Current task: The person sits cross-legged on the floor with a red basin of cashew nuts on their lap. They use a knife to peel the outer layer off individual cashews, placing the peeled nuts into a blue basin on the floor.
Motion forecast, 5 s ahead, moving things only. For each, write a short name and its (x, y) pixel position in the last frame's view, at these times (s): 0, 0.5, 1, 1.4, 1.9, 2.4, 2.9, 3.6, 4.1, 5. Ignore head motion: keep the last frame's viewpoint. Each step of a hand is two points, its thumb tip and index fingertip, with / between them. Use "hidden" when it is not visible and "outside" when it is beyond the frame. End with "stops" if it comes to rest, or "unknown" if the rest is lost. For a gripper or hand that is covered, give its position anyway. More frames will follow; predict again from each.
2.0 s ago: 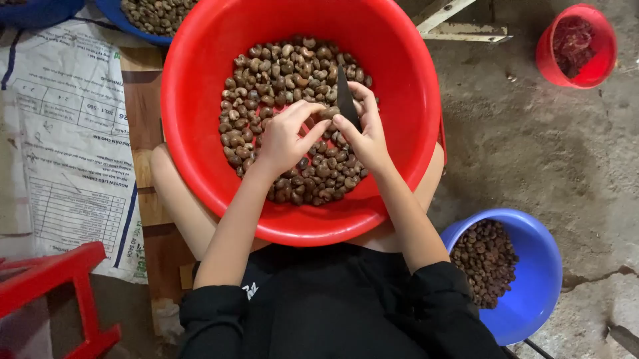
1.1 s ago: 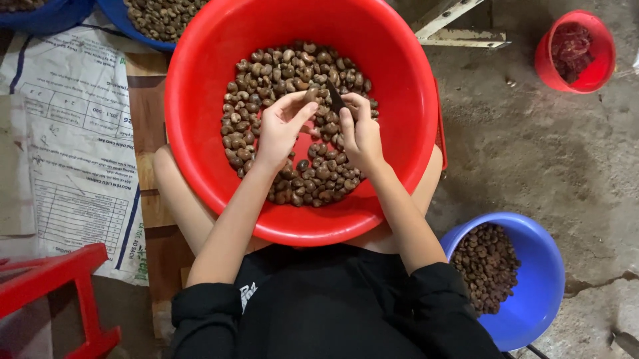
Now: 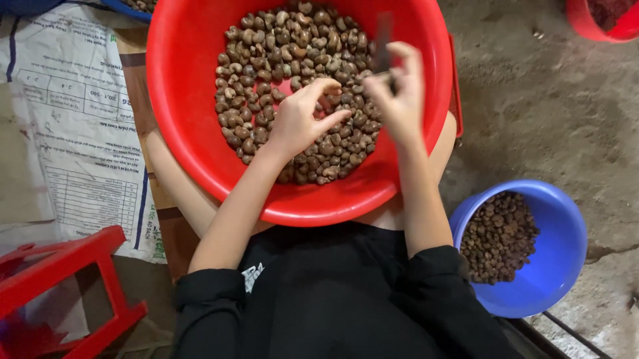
dark-bladed knife: (383, 52) (503, 75) (364, 59) (326, 66) (328, 75) (343, 60) (350, 65) (335, 64) (340, 64) (347, 68)
brown cashew nut: hidden hidden (319, 72) (307, 65) (311, 69) (319, 68) (326, 80) (304, 66) (314, 70) (316, 69)
left hand: (346, 112)/(339, 85) (326, 152)/(324, 149) (318, 82)/(318, 57) (309, 76)/(308, 62) (313, 82)/(310, 67) (319, 82)/(317, 65) (323, 86)/(328, 74) (307, 74)/(301, 61) (314, 80)/(312, 65) (319, 80)/(321, 93)
right hand: (367, 83)/(385, 46) (486, 72)/(511, 67) (370, 77)/(376, 53) (340, 81)/(334, 54) (339, 84)/(336, 65) (348, 72)/(351, 52) (333, 86)/(347, 47) (345, 79)/(343, 58) (344, 77)/(344, 55) (347, 79)/(348, 54)

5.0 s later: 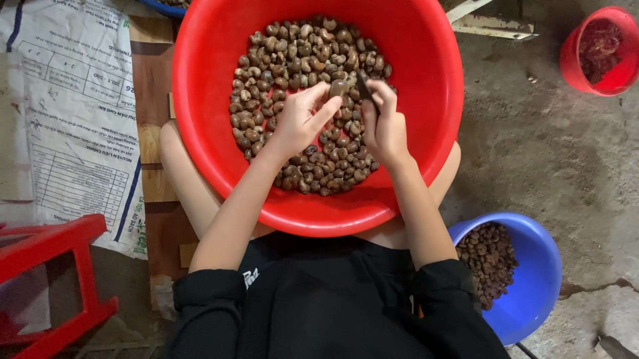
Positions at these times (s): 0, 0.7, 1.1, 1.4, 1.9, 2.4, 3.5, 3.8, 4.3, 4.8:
dark-bladed knife: (365, 92) (382, 91) (517, 103) (509, 111) (417, 131) (385, 93) (381, 87) (381, 90) (381, 91) (361, 93)
brown cashew nut: (338, 89) (362, 116) hidden hidden hidden hidden hidden hidden hidden hidden
brown cashew nut: hidden hidden hidden hidden hidden (359, 94) (360, 94) (362, 96) (349, 98) (339, 87)
left hand: (341, 100)/(339, 112) (366, 131)/(360, 131) (321, 127)/(318, 122) (320, 143)/(319, 138) (362, 162)/(364, 163) (352, 98)/(354, 87) (362, 106)/(364, 82) (361, 103)/(365, 85) (348, 108)/(350, 97) (339, 95)/(335, 84)
right hand: (364, 102)/(369, 79) (368, 105)/(380, 78) (498, 97)/(525, 98) (491, 107)/(510, 108) (401, 120)/(418, 110) (388, 108)/(392, 99) (370, 104)/(377, 84) (369, 107)/(380, 84) (371, 104)/(383, 84) (365, 111)/(370, 94)

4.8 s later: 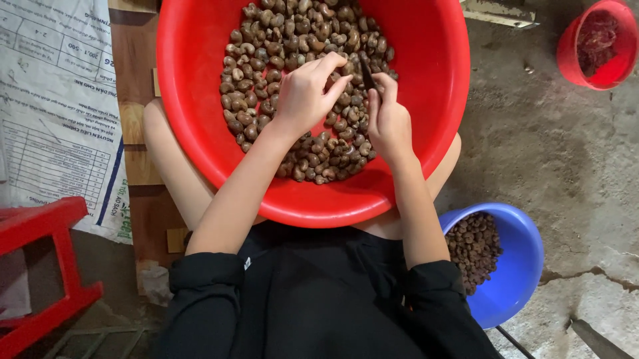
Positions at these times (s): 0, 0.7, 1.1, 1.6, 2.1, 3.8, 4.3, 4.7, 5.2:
dark-bladed knife: (367, 76) (371, 75) (401, 74) (380, 75) (389, 66) hidden hidden hidden (492, 82)
brown cashew nut: (346, 69) (355, 72) (376, 95) (364, 72) (366, 71) hidden hidden hidden hidden
left hand: (346, 77)/(343, 64) (352, 84)/(349, 74) (369, 103)/(378, 83) (358, 81)/(363, 70) (358, 82)/(365, 67) (329, 148)/(337, 112) (332, 150)/(336, 114) (329, 134)/(321, 87) (347, 140)/(349, 132)
right hand: (371, 96)/(378, 77) (373, 97)/(382, 80) (387, 90)/(400, 67) (382, 92)/(385, 73) (390, 87)/(396, 70) unknown

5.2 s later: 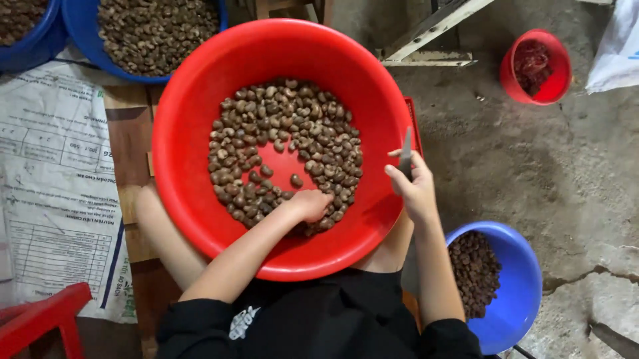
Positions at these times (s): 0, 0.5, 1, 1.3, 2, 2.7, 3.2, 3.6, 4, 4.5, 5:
dark-bladed knife: (405, 157) (365, 210) (341, 208) (334, 197) (296, 159) (296, 158) (306, 157) (309, 154) (310, 153) (306, 160) (307, 163)
brown cashew nut: hidden hidden hidden hidden (278, 153) (282, 158) (290, 164) (295, 171) (293, 162) (282, 159) (277, 162)
left hand: (325, 210)/(326, 204) (304, 133)/(306, 132) (318, 158)/(321, 141) (317, 164)/(322, 154) (282, 163)/(275, 147) (284, 165)/(279, 153) (287, 171)/(274, 164) (300, 180)/(299, 164) (293, 170)/(294, 156) (284, 167)/(280, 157) (281, 167)/(278, 158)
right hand: (389, 166)/(392, 153) (358, 213)/(367, 202) (337, 210)/(343, 195) (328, 200)/(337, 187) (304, 172)/(305, 159) (304, 172)/(304, 161) (307, 168)/(312, 155) (307, 172)/(311, 149) (310, 165)/(312, 147) (309, 171)/(311, 159) (308, 174)/(310, 162)

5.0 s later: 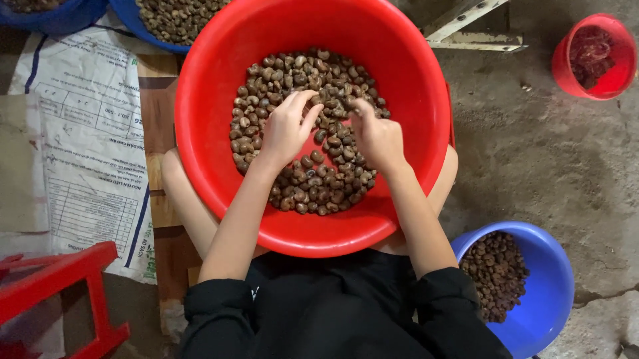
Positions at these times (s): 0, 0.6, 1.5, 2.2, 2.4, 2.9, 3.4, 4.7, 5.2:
dark-bladed knife: (349, 104) (357, 102) (523, 115) (397, 81) (387, 94) (367, 99) (346, 102) (366, 100) (352, 108)
brown cashew nut: (316, 101) (343, 124) hidden hidden hidden hidden hidden hidden hidden
brown cashew nut: hidden hidden hidden hidden hidden (307, 90) (326, 104) (349, 114) (336, 103)
left hand: (320, 106)/(317, 96) (348, 130)/(349, 119) (327, 136)/(337, 112) (344, 166)/(337, 140) (340, 153)/(336, 145) (309, 96)/(306, 85) (325, 113)/(324, 98) (341, 125)/(346, 109) (331, 110)/(335, 103)
right hand: (349, 116)/(353, 102) (349, 114)/(362, 89) (513, 118)/(519, 118) (392, 93)/(405, 78) (377, 102)/(391, 90) (366, 111)/(376, 97) (354, 117)/(357, 106) (349, 116)/(364, 86) (358, 120)/(359, 101)

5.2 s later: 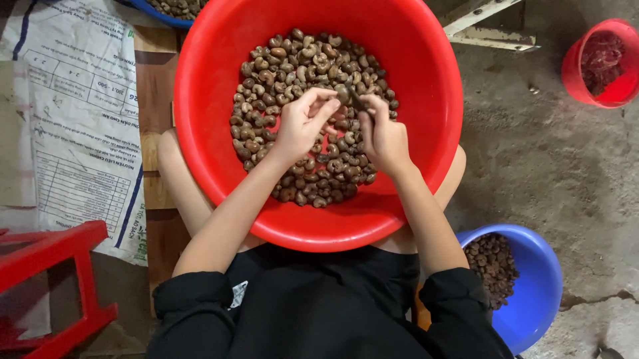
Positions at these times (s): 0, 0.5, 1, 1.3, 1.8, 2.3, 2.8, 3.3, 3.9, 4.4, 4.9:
dark-bladed knife: (357, 100) (378, 92) (368, 101) (359, 98) (362, 98) (495, 95) (469, 94) (361, 108) (365, 111) (384, 104) (373, 97)
brown cashew nut: (341, 94) (350, 114) (343, 101) (342, 104) (342, 105) (457, 118) hidden hidden hidden hidden hidden
brown cashew nut: hidden hidden hidden hidden hidden hidden hidden (343, 101) (345, 100) (350, 117) (346, 114)
left hand: (337, 101)/(340, 93) (343, 120)/(345, 108) (339, 111)/(343, 97) (343, 116)/(341, 103) (346, 118)/(339, 104) (362, 135)/(368, 122) (360, 143)/(359, 138) (336, 112)/(336, 99) (338, 110)/(339, 100) (348, 126)/(348, 112) (350, 123)/(345, 110)
right hand: (363, 112)/(366, 93) (366, 108)/(380, 84) (369, 111)/(372, 92) (364, 111)/(366, 99) (366, 111)/(367, 98) (468, 101)/(491, 93) (452, 97)/(474, 88) (369, 122)/(371, 110) (369, 129)/(375, 118) (382, 117)/(386, 102) (377, 117)/(377, 101)

